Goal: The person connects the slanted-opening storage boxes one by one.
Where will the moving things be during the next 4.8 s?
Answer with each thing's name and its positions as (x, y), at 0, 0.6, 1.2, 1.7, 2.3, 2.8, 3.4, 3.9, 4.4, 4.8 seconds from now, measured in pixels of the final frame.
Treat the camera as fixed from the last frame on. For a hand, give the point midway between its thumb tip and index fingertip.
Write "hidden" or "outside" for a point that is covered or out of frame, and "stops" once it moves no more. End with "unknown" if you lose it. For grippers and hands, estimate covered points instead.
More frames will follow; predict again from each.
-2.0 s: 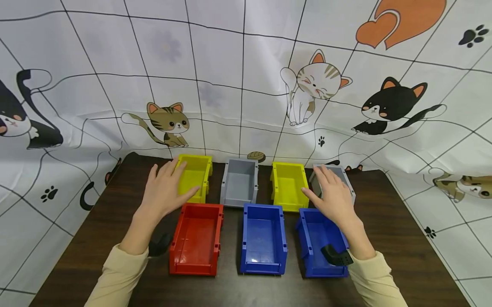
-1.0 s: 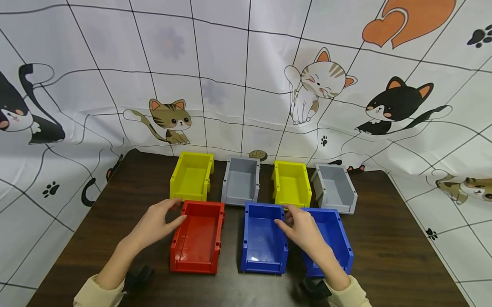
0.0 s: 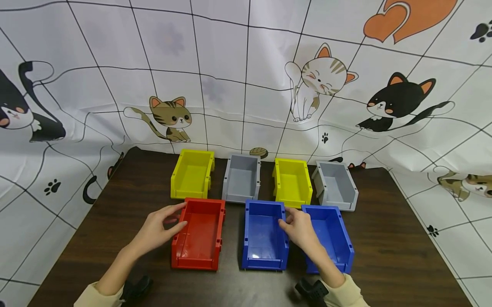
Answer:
blue storage bin: (265, 235) (259, 232) (249, 228) (247, 227) (245, 229) (242, 230) (242, 230) (241, 230) hidden hidden
right hand: (278, 214) (273, 209) (264, 204) (264, 205) (263, 207) (261, 207) (249, 200) (217, 213) unknown

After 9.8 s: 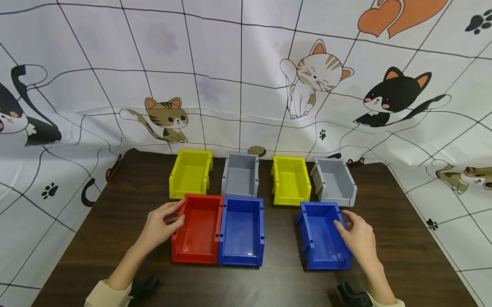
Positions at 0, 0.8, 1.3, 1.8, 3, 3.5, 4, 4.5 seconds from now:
blue storage bin: (325, 236) (323, 236) (318, 233) (304, 229) (291, 225) stops
right hand: (336, 216) (335, 218) (330, 215) (317, 210) (304, 207) (304, 208) (282, 201) (261, 210)

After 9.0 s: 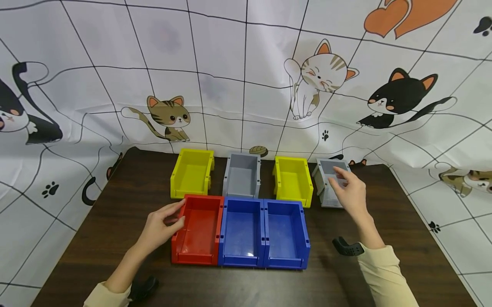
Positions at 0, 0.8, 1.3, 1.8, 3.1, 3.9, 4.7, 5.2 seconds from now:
gray storage bin: (336, 182) (336, 183) (336, 184) (336, 184) (355, 201) (345, 225) (337, 227) (336, 228)
right hand: (328, 173) (346, 165) (346, 169) (346, 171) (367, 185) (357, 202) (347, 206) (347, 207)

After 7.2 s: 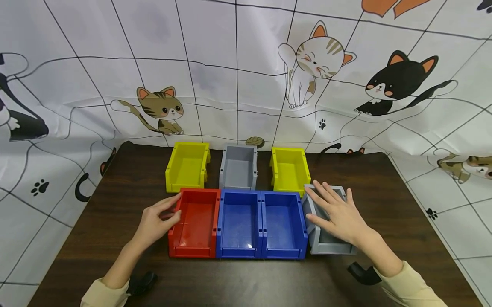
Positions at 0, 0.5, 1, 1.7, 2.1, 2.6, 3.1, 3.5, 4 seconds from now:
red storage bin: (194, 223) (194, 224) (194, 224) (184, 224) (173, 225) (158, 225) (147, 225) stops
blue storage bin: (239, 224) (239, 224) (239, 224) (230, 224) (219, 224) (203, 223) (193, 223) stops
blue storage bin: (284, 225) (284, 225) (284, 225) (275, 224) (264, 223) (249, 222) (239, 221) stops
gray storage bin: (331, 220) (326, 226) (326, 226) (316, 224) (306, 222) (291, 221) (281, 220) stops
left hand: (178, 203) (178, 204) (177, 203) (167, 204) (155, 205) (140, 206) (130, 205) stops
right hand: (304, 201) (298, 209) (297, 210) (313, 179) (311, 166) (307, 161) (306, 159) (303, 161) (301, 162)

